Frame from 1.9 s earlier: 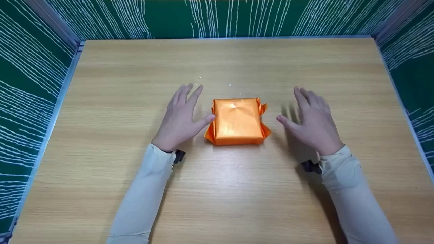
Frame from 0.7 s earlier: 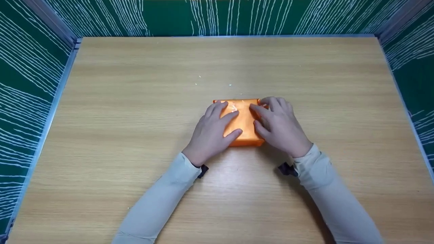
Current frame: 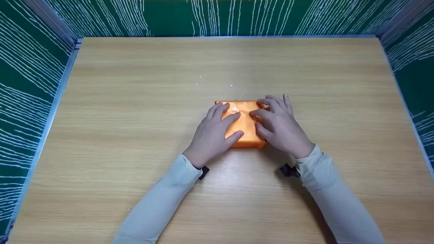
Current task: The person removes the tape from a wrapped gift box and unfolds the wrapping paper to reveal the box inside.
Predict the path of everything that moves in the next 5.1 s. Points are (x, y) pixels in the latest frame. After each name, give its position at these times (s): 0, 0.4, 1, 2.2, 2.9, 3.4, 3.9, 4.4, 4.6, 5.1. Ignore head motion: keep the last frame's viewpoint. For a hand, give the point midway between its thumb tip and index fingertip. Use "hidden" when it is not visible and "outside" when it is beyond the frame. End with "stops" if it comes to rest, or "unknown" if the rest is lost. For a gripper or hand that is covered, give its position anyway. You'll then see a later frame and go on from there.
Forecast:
right hand: (262, 119) (268, 119) stops

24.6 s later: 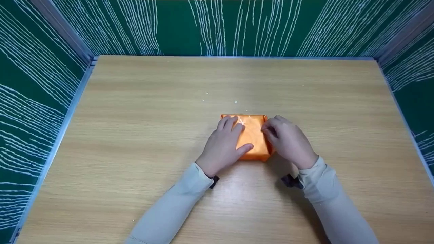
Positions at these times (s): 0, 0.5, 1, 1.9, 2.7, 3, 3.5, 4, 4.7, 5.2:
left hand: (256, 135) (256, 135) (256, 135) (256, 134) (249, 129) (241, 128) (239, 128) (235, 126) (231, 130) (229, 126)
right hand: (272, 130) (276, 129) (281, 129) (263, 136) (259, 148) stops

